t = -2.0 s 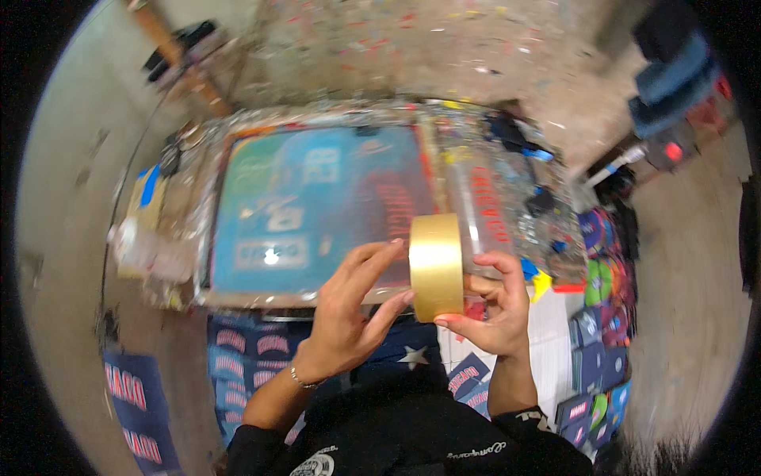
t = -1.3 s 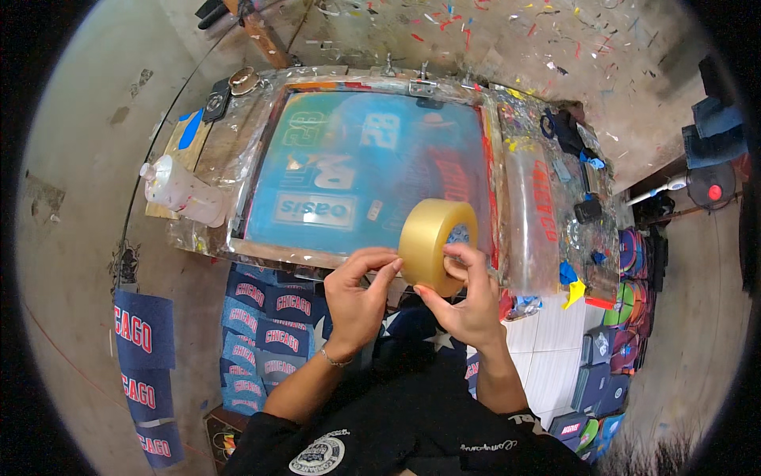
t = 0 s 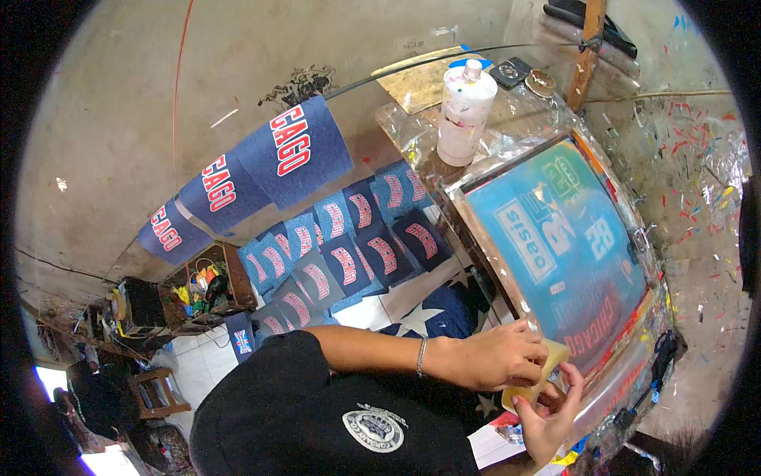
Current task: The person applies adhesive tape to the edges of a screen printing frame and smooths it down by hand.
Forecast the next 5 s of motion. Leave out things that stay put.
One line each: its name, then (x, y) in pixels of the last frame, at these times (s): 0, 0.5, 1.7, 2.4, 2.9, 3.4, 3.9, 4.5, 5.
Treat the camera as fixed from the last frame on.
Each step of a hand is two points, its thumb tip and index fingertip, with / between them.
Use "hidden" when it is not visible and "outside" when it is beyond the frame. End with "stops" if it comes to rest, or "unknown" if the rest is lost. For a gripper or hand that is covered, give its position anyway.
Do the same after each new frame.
roll of clear yellowish tape: (535, 375) (463, 421) (463, 402) (464, 395) (466, 392) (473, 398) (475, 395) (476, 393) (473, 388)
left hand: (514, 388)/(533, 380) (449, 404)/(458, 398) (452, 386)/(455, 382) (460, 384)/(457, 379) (461, 376)/(457, 371) (469, 377)/(463, 373) (471, 374)/(463, 369) (469, 373)/(460, 370) (466, 369)/(460, 367)
right hand: (518, 401)/(567, 363) (460, 414)/(482, 382) (464, 392)/(475, 372) (459, 404)/(475, 376) (459, 400)/(474, 379) (464, 412)/(482, 380) (465, 409)/(484, 378) (469, 404)/(484, 379) (470, 400)/(483, 373)

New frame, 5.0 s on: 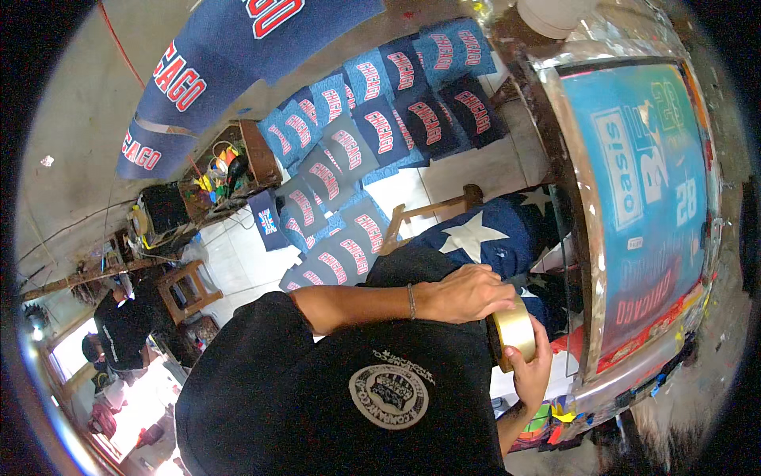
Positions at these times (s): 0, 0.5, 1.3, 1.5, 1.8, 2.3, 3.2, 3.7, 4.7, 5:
roll of clear yellowish tape: (512, 333) (513, 326) (516, 314) (511, 306) (512, 292) stops
left hand: (511, 310)/(505, 303) (506, 298)/(499, 292) (506, 287)/(496, 281) (498, 277)/(488, 274) (494, 261)/(487, 262) (496, 259)/(490, 262) stops
right hand: (506, 348)/(526, 314) (506, 337)/(530, 302) (513, 323)/(536, 287) (508, 315)/(526, 280) (511, 296)/(525, 261) (516, 294)/(529, 262) (515, 290)/(529, 259) (515, 287)/(530, 257) stops

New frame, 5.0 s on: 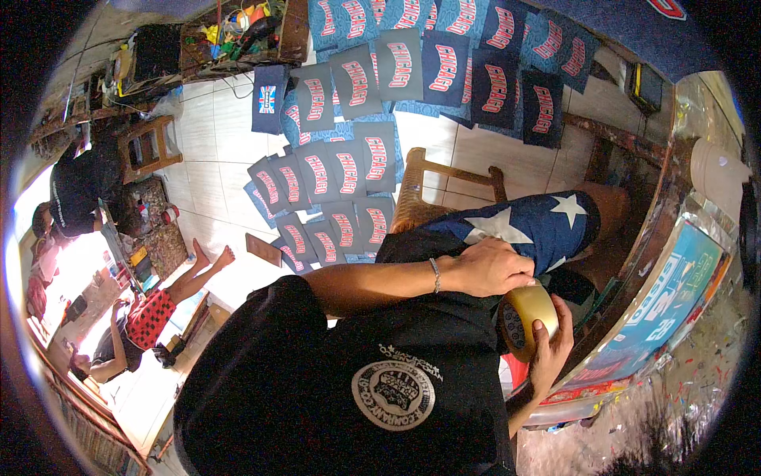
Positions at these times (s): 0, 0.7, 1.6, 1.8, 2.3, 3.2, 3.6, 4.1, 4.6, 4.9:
roll of clear yellowish tape: (528, 320) (529, 320) (522, 329) (521, 334) stops
left hand: (532, 285)/(521, 280) (533, 284)/(523, 279) (528, 302)/(522, 292) (532, 307)/(529, 297) (531, 311)/(527, 300) (527, 314)/(522, 304) (526, 313)/(521, 302) (529, 311)/(524, 300) stops
right hand: (537, 321)/(554, 298) (538, 320)/(556, 297) (526, 334)/(545, 312) (523, 339)/(542, 316) (523, 342)/(541, 320) stops

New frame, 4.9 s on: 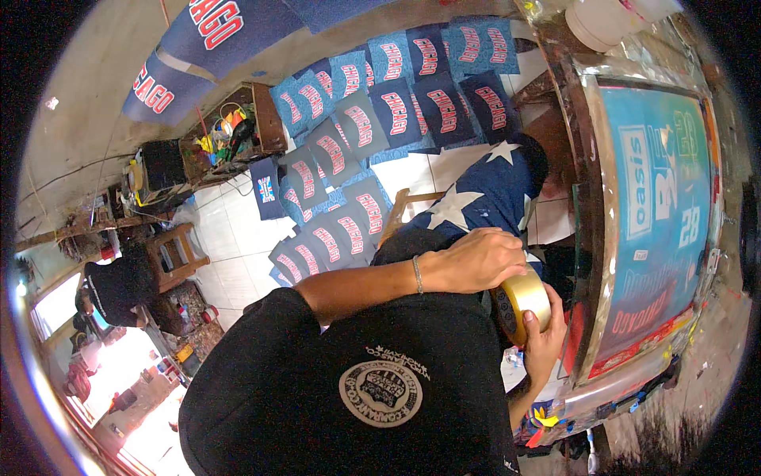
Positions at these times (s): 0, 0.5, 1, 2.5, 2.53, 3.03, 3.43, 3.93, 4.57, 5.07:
roll of clear yellowish tape: (523, 305) (521, 307) (519, 307) (511, 290) (510, 290) (504, 294) (502, 293) (507, 331) (506, 377) (504, 400)
strip of clear adhesive tape: hidden hidden hidden hidden hidden hidden hidden (480, 274) (496, 286) (497, 341)
left hand: (521, 274)/(517, 267) (521, 273)/(516, 267) (518, 269)/(510, 262) (510, 246)/(504, 243) (509, 247)/(504, 244) (504, 250)/(494, 246) (502, 246)/(492, 251) (472, 200)/(468, 198) outside/(352, 4) unknown
right hand: (525, 311)/(543, 286) (503, 335)/(537, 291) (498, 335)/(536, 289) (492, 322)/(527, 277) (491, 323)/(527, 277) (484, 330)/(522, 282) (486, 329)/(524, 280) (495, 353)/(526, 313) (505, 405)/(520, 364) (502, 403)/(520, 361)

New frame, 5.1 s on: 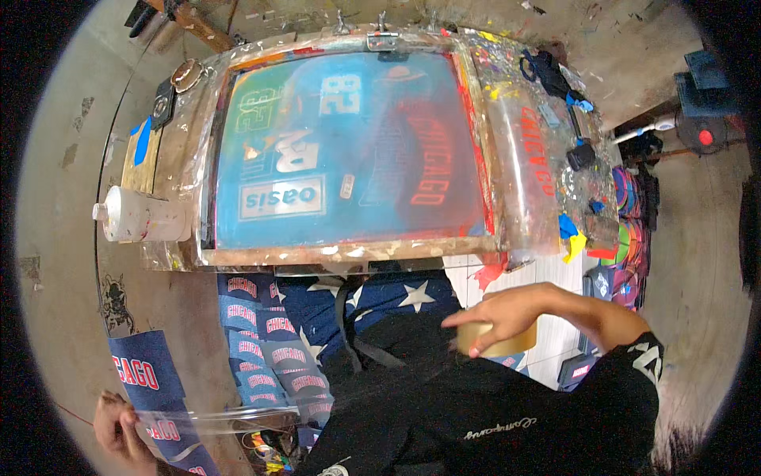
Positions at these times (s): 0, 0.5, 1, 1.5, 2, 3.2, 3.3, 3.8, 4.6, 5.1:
roll of clear yellowish tape: (493, 338) (508, 343) (523, 340) (593, 209) (583, 206) (558, 78) stops
strip of clear adhesive tape: (291, 416) hidden hidden hidden (174, 355) (235, 392) (267, 400) (305, 327) (428, 121) (423, 155)
right hand: (474, 357)/(444, 324) (544, 412)/(522, 396) (549, 372)/(559, 357) (587, 211)/(592, 198) (564, 206)/(569, 187) (548, 87)/(555, 50) (561, 169)/(569, 102) (524, 431)/(530, 417) (518, 287)/(517, 269) (457, 305)/(447, 289)

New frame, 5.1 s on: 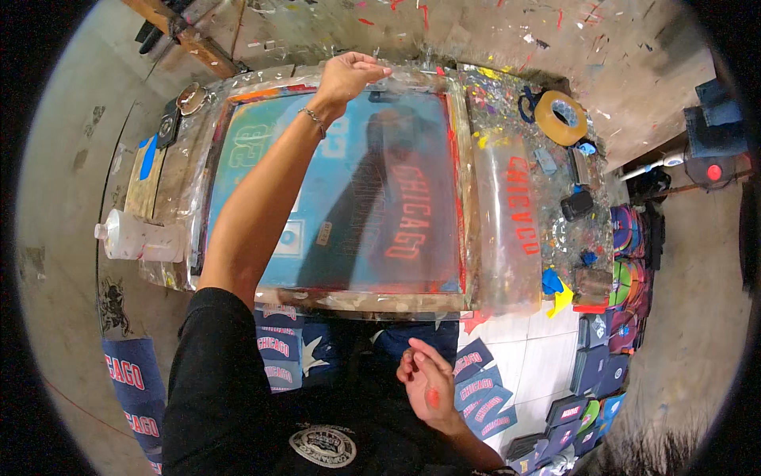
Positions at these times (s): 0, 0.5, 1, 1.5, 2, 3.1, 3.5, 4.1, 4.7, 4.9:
strip of clear adhesive tape: (407, 202) (426, 163) (417, 140) (403, 146) (405, 201) (408, 216) (406, 218) stops
left hand: (390, 69)/(377, 62) (422, 18)/(409, 1) outside unknown
right hand: (423, 355)/(415, 339) (446, 258)/(471, 219) (419, 253)/(416, 241) (416, 285)/(411, 276) (413, 335)/(426, 311) (413, 329)/(419, 324) (411, 331)/(414, 327) stops

